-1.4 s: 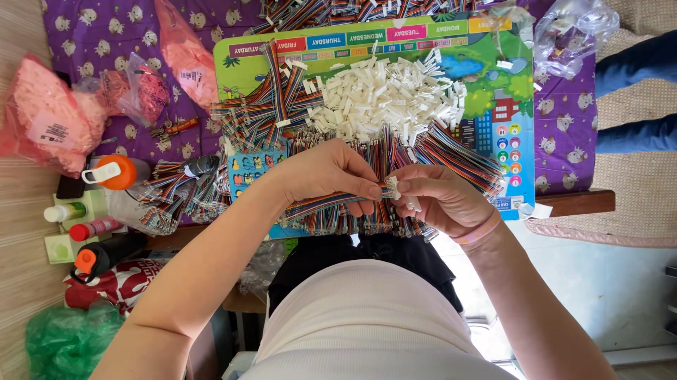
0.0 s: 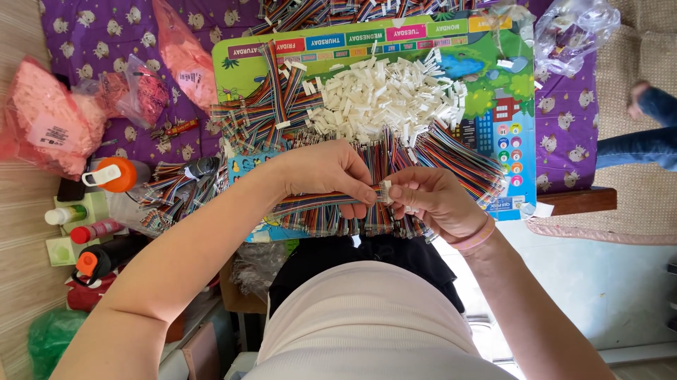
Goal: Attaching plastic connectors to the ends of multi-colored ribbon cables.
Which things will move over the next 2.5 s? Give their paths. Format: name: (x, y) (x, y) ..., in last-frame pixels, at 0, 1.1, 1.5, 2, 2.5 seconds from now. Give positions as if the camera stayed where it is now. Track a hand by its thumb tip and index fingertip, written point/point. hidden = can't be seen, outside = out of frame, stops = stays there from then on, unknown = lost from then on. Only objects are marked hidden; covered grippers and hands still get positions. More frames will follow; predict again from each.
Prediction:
multi-colored ribbon cable: (333, 199) (361, 197) (370, 184) (366, 171) (372, 165)
small white plastic connector: (386, 191) (379, 193) (383, 181) (381, 169) (386, 161)
left hand: (375, 203)/(375, 203) (362, 198)/(368, 207) (365, 185)/(370, 199) (367, 174)/(364, 188) (368, 168)/(361, 181)
right hand: (394, 191)/(384, 185) (380, 194)/(378, 197) (382, 183)/(377, 189) (382, 171)/(377, 178) (393, 164)/(384, 171)

